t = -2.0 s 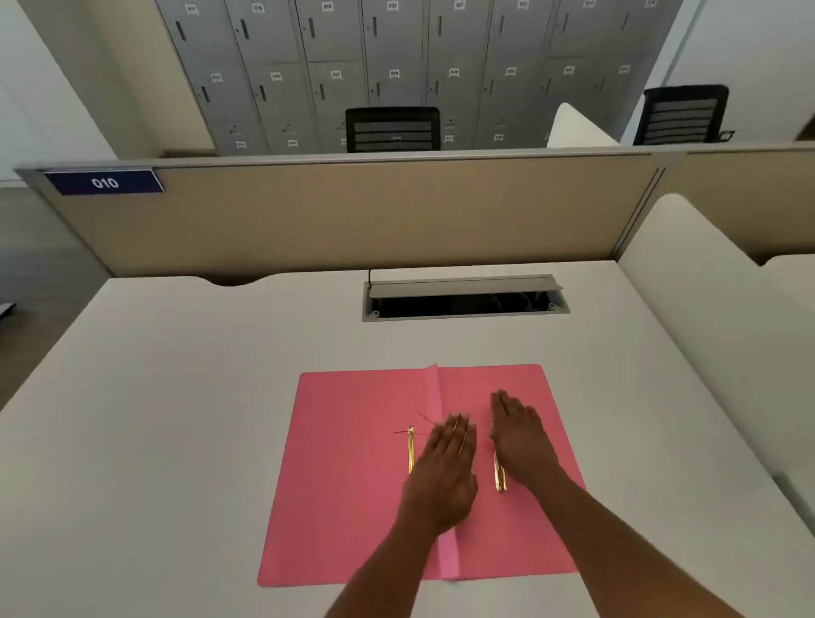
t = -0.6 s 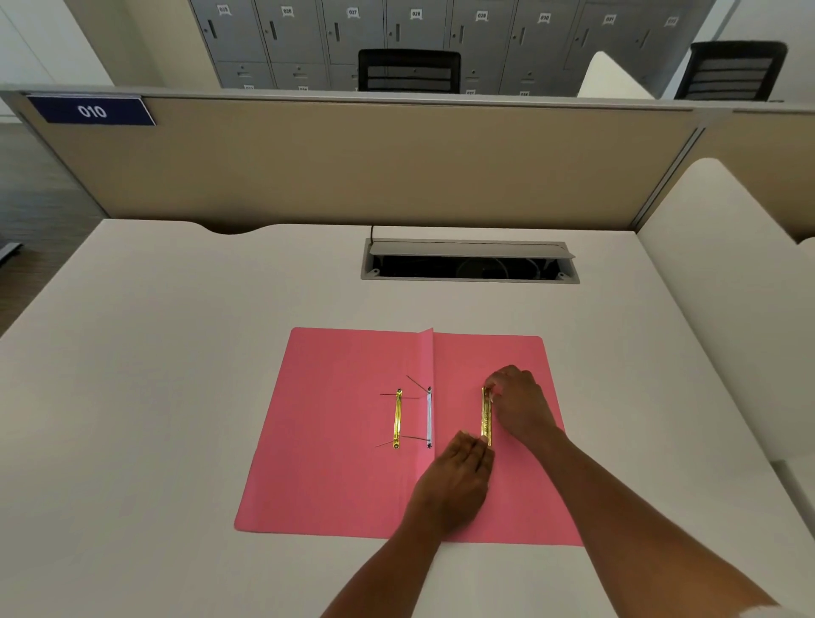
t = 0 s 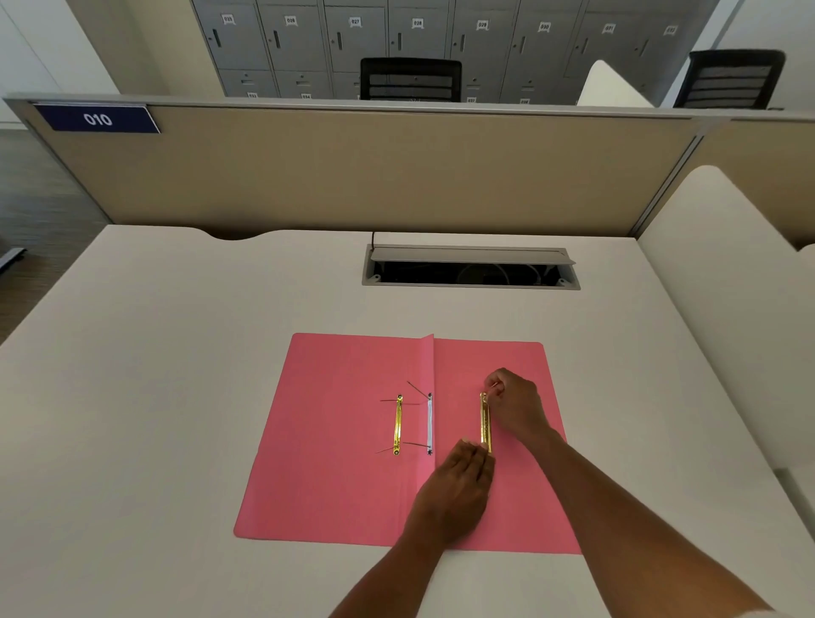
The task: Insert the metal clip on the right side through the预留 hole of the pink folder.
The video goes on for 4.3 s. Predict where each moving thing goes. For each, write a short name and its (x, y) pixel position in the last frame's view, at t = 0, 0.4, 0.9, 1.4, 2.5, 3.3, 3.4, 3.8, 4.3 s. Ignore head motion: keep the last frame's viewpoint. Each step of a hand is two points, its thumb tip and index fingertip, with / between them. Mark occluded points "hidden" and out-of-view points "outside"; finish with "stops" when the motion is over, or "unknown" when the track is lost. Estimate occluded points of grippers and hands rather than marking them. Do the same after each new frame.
flat gold metal clip bar: (485, 423) (484, 423) (484, 420) (448, 389) (388, 419) (394, 417) stops
left hand: (484, 487)/(489, 459) (483, 487)/(487, 458) (488, 487)/(491, 461) (450, 386)/(447, 377) (396, 415)/(401, 414) (402, 414)/(406, 415) stops
right hand: (494, 395)/(486, 390) (486, 401)/(484, 396) (481, 402)/(488, 391) (449, 355)/(460, 344) (420, 456)/(416, 446) (420, 450)/(415, 445) (419, 449)/(415, 445) (420, 449)/(414, 442) (419, 396)/(417, 382)

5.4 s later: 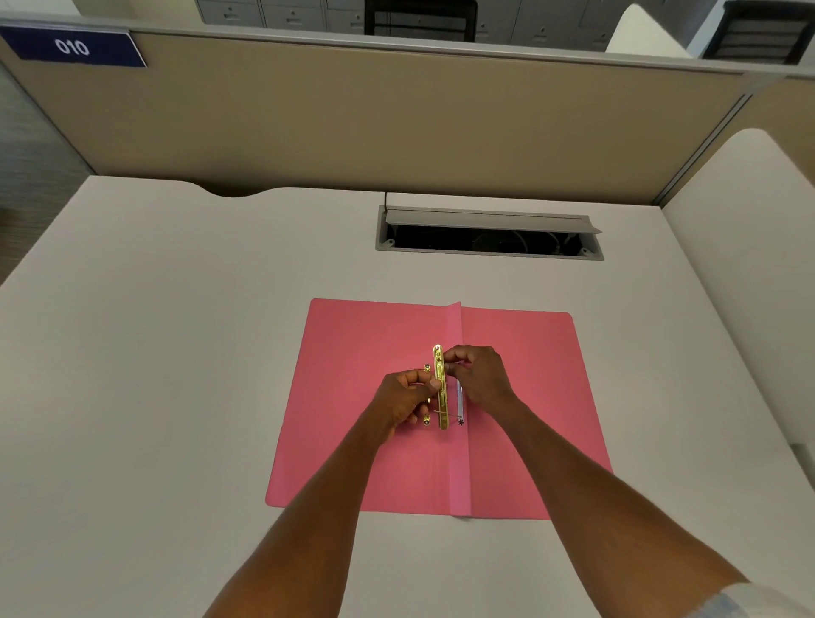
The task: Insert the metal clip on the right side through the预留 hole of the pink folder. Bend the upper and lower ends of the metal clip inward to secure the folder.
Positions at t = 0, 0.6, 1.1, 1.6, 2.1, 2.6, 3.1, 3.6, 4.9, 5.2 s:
flat gold metal clip bar: (441, 386) (451, 392) (463, 395) stops
left hand: (438, 383)/(441, 383) (443, 389)/(445, 392) (454, 404)/(456, 385) (462, 405)/(468, 380) stops
right hand: (444, 370)/(438, 363) (451, 392)/(457, 402) (464, 399)/(470, 408) (470, 401)/(476, 409) (465, 363)/(462, 359) (461, 358)/(461, 354) (465, 361)/(468, 359) (462, 360)/(465, 357) (465, 356)/(466, 352) (470, 357)/(471, 350)

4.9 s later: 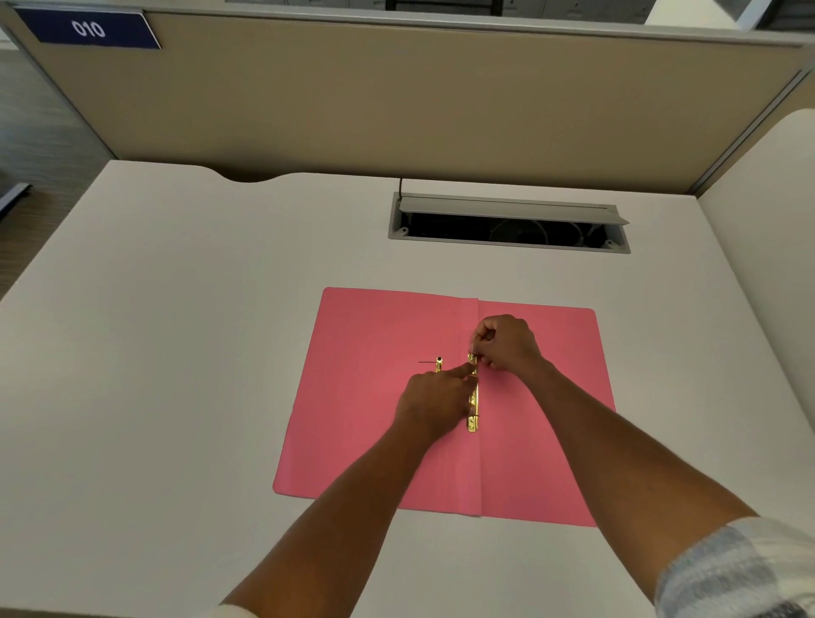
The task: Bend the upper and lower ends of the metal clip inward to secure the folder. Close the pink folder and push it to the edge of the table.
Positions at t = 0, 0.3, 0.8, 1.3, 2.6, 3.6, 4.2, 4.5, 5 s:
left hand: (466, 400)/(471, 379) (470, 401)/(473, 380) (469, 402)/(477, 376) (466, 399)/(474, 372) (474, 409)/(474, 370) (474, 409)/(474, 370) (475, 411)/(477, 374) (471, 413)/(475, 378) (449, 393)/(453, 365)
right hand: (476, 351)/(477, 347) (481, 352)/(482, 345) (485, 397)/(489, 415) (481, 445)/(477, 435) (499, 442)/(483, 438) (480, 450)/(475, 440) (501, 416)/(521, 382) (509, 403)/(539, 365) (509, 401)/(541, 363)

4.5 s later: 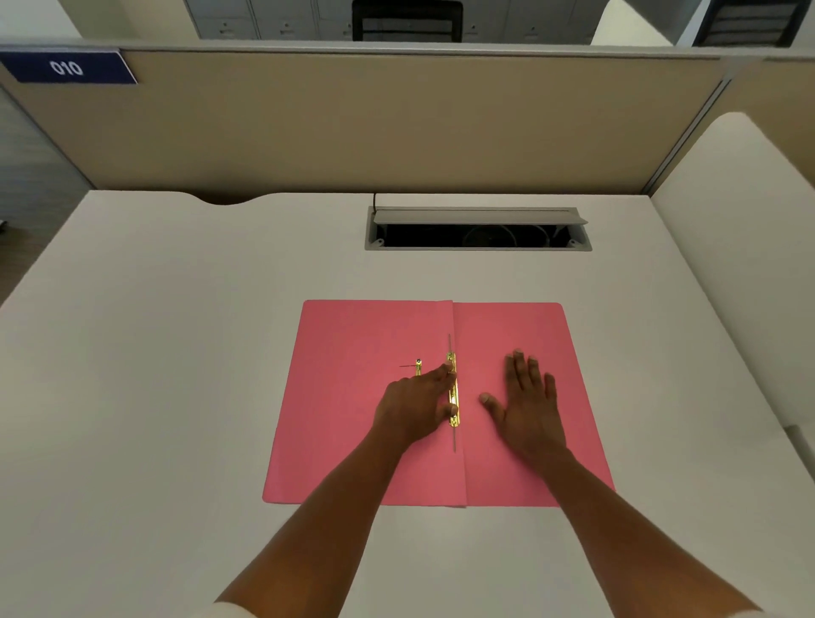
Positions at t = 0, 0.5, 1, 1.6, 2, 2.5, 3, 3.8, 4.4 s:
pink paper folder: (437, 398) (437, 398) (437, 398) (437, 398) (439, 398) (446, 397) (478, 395) (520, 401) (520, 401)
left hand: (451, 406)/(453, 374) (428, 389)/(432, 362) (345, 385)/(317, 366) (314, 358)/(284, 364) (286, 341)/(285, 376) (320, 335)/(337, 350) (427, 354)/(439, 355) (490, 410)/(461, 356) (487, 410)/(463, 358)
right hand: (485, 394)/(512, 357) (486, 392)/(514, 354) (486, 393)/(513, 358) (485, 393)/(512, 358) (486, 394)/(513, 358) (485, 394)/(511, 357) (490, 394)/(518, 355) (630, 392)/(631, 367) (542, 406)/(558, 365)

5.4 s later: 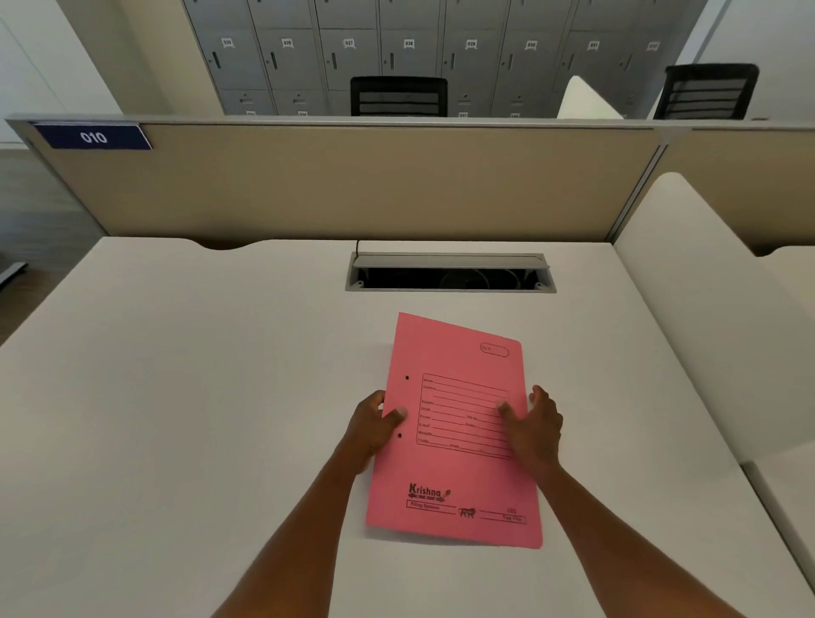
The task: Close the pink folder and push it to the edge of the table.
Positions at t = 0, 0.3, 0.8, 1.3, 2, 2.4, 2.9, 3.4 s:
pink paper folder: (457, 424) (410, 403) (322, 358) (283, 312) (289, 300) stops
left hand: (405, 407)/(401, 401) (354, 393)/(352, 387) (268, 346)/(270, 344) (238, 304)/(237, 305) (246, 295)/(243, 298) (253, 299)/(241, 292) (315, 328)/(310, 305) (312, 339)/(306, 315)
right hand: (500, 405)/(533, 392) (460, 395)/(470, 391) (367, 353)/(384, 340) (321, 308)/(337, 288) (328, 300)/(346, 288) (330, 302)/(351, 284) (325, 331)/(336, 310) (313, 333)/(333, 311)

